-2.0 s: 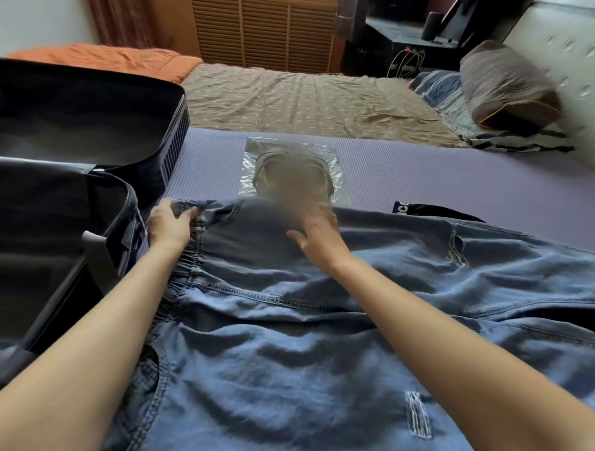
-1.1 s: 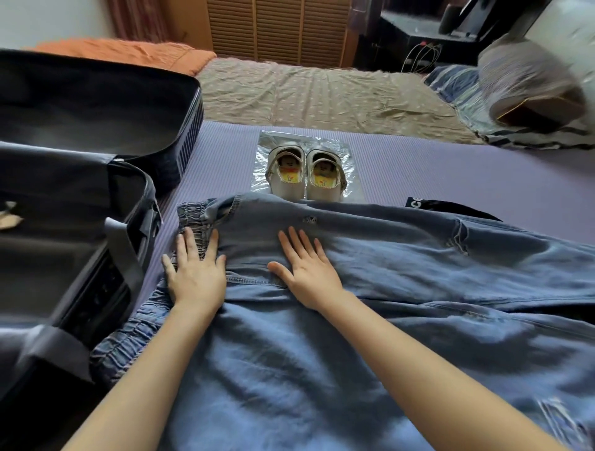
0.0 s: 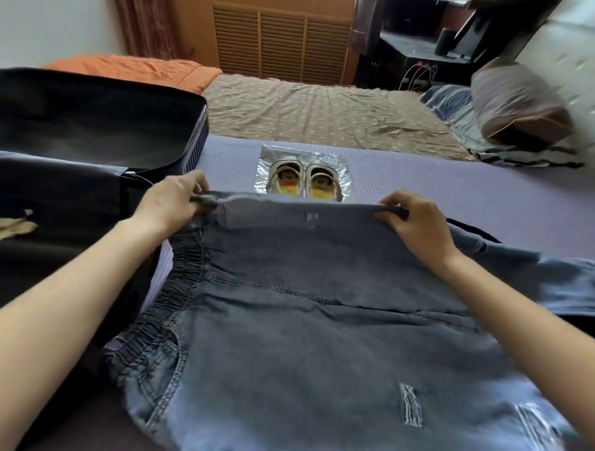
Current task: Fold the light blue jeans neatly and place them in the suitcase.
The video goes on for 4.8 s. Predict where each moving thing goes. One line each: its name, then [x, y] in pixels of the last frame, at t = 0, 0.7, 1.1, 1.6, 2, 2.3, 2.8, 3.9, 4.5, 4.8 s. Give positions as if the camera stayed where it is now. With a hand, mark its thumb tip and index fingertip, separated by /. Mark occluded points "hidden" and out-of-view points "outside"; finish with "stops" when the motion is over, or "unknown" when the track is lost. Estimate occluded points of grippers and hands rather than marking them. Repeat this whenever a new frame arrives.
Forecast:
light blue jeans: [363, 312] [438, 398] [447, 413] [454, 432] [462, 448] [452, 437] [434, 425] [411, 388] [411, 397] [426, 412]
left hand: [213, 204]/[208, 192] [145, 386]/[177, 366] [137, 418]/[176, 383] [142, 429]/[169, 400] [147, 450]/[158, 426] [179, 399]/[185, 382] outside/[228, 372] [226, 345]/[214, 284] [221, 355]/[208, 302] [325, 401]/[320, 359]
right hand: [374, 211]/[379, 207] [426, 448]/[421, 443] outside outside outside outside outside [385, 259]/[390, 269] [416, 300]/[422, 301] [467, 368]/[457, 362]

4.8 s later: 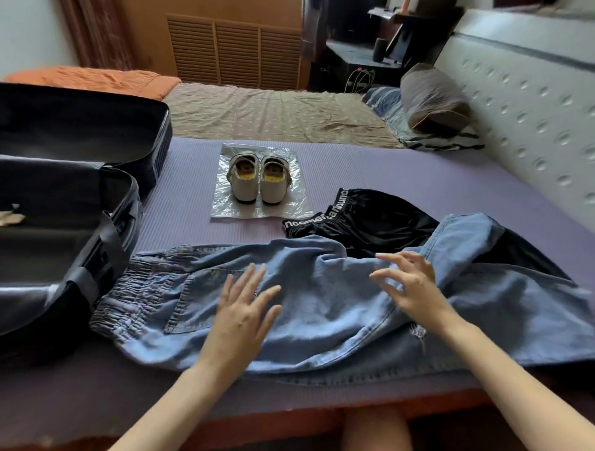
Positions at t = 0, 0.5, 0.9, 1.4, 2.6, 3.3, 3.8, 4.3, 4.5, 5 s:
light blue jeans: [344, 307] [354, 306] [349, 315] [349, 316] [346, 315] [355, 317] [358, 320] [349, 314] stops
left hand: [271, 298]/[271, 283] [352, 355]/[348, 345] [351, 381]/[351, 379] [356, 390]/[353, 385] [440, 345]/[434, 310] [472, 367]/[462, 367] [472, 376]/[468, 367] [381, 259]/[375, 246] [374, 255]/[368, 255] [386, 254]/[383, 259]
right hand: [374, 281]/[369, 279] [424, 310]/[434, 310] [446, 373]/[442, 372] [445, 376]/[439, 379] [577, 336]/outside outside outside [562, 294]/[582, 297] [558, 297]/[574, 297] [574, 279]/[592, 283]

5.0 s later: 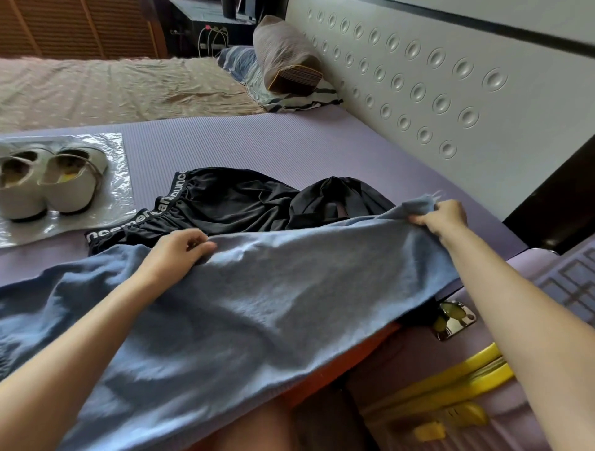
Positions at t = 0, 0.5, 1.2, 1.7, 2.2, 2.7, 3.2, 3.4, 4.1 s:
light blue jeans: [181, 330] [186, 318] [190, 322] [189, 319] [187, 318] [182, 320] [163, 327] [157, 324] [152, 329]
left hand: [215, 244]/[209, 252] [221, 241]/[216, 230] [155, 244]/[146, 224] [97, 235]/[90, 240] [96, 280]/[81, 250] outside outside outside outside
right hand: [403, 219]/[419, 217] [420, 203]/[422, 215] [348, 202]/[350, 193] [262, 209]/[282, 229] [213, 240]/[223, 212] [166, 270]/[184, 228] [117, 307]/[144, 257] [39, 368]/[67, 297] [26, 398]/[62, 325]

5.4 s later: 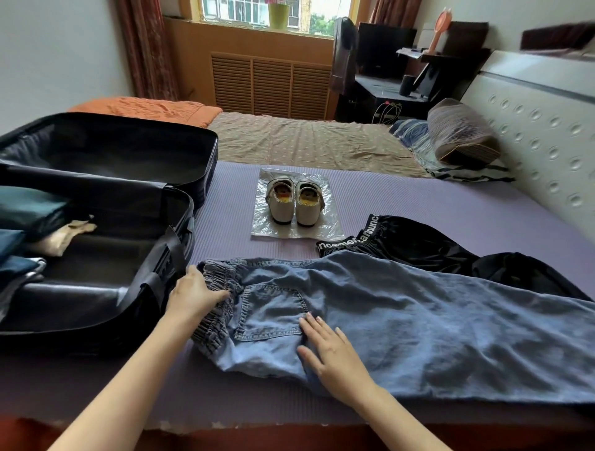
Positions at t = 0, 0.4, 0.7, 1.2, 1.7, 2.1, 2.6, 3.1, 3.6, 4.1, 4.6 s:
light blue jeans: [386, 327] [388, 326] [385, 326] [401, 327] [457, 335] [453, 335] [458, 335] [450, 334] [382, 323] [348, 323] [352, 325]
left hand: [231, 289]/[199, 276] [237, 297]/[220, 264] [246, 318]/[213, 267] [290, 321]/[273, 284] [441, 377]/[432, 334] [405, 370]/[404, 340] [389, 343]/[376, 317] [336, 340]/[326, 338] [252, 325]/[248, 318] [248, 326]/[233, 303] [274, 351]/[277, 325]
right hand: [299, 344]/[298, 312] [285, 291]/[293, 266] [215, 256]/[254, 233] [299, 261]/[301, 249] [433, 282]/[427, 266] [406, 290]/[422, 267] [411, 290]/[425, 264] [329, 273]/[323, 248] [258, 256]/[266, 234] [242, 260]/[250, 236] [319, 333]/[299, 303]

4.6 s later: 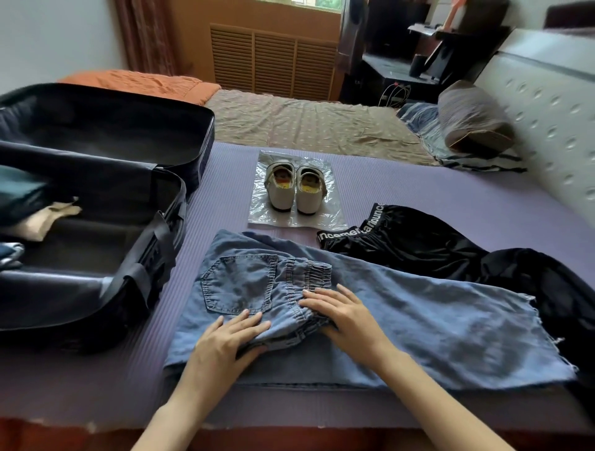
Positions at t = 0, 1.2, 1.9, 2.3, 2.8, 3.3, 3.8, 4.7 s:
light blue jeans: [353, 324] [340, 318] [328, 320] [354, 327] [313, 316] [296, 315] [305, 318] [295, 321]
left hand: [269, 350]/[273, 322] [311, 308]/[301, 280] [482, 390]/[455, 340] [462, 306]/[457, 304] [386, 284]/[389, 273] [337, 298]/[332, 271] [322, 366]/[321, 297] [297, 364]/[298, 311]
right hand: [318, 330]/[298, 298] [398, 318]/[410, 292] [544, 366]/[558, 378] [524, 339]/[535, 344] [392, 353]/[382, 335] [396, 376]/[385, 359] [340, 358]/[342, 305] [279, 279]/[294, 273]

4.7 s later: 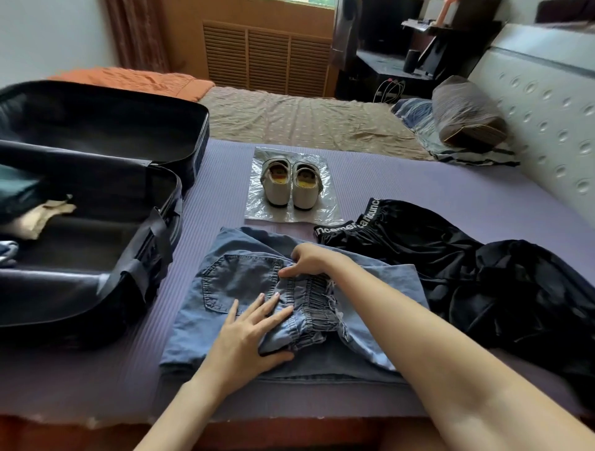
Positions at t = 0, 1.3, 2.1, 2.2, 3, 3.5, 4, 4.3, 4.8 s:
light blue jeans: [293, 314] [303, 311] [298, 310] [296, 308] [295, 307] [292, 307] [290, 304] [293, 305] [246, 297]
left hand: [296, 356]/[295, 304] [238, 322]/[230, 294] [238, 322]/[239, 280] [258, 321]/[253, 277] [283, 328]/[288, 316] [297, 318]/[301, 301] [321, 339]/[308, 339] [325, 337]/[312, 341] [220, 295]/[225, 279]
right hand: [276, 274]/[291, 268] [211, 211]/[216, 213] [264, 304]/[273, 263] [287, 310]/[295, 266] [330, 317]/[322, 293] [351, 313]/[355, 284] [408, 319]/[415, 323] [413, 310]/[418, 310] [271, 221]/[276, 220]

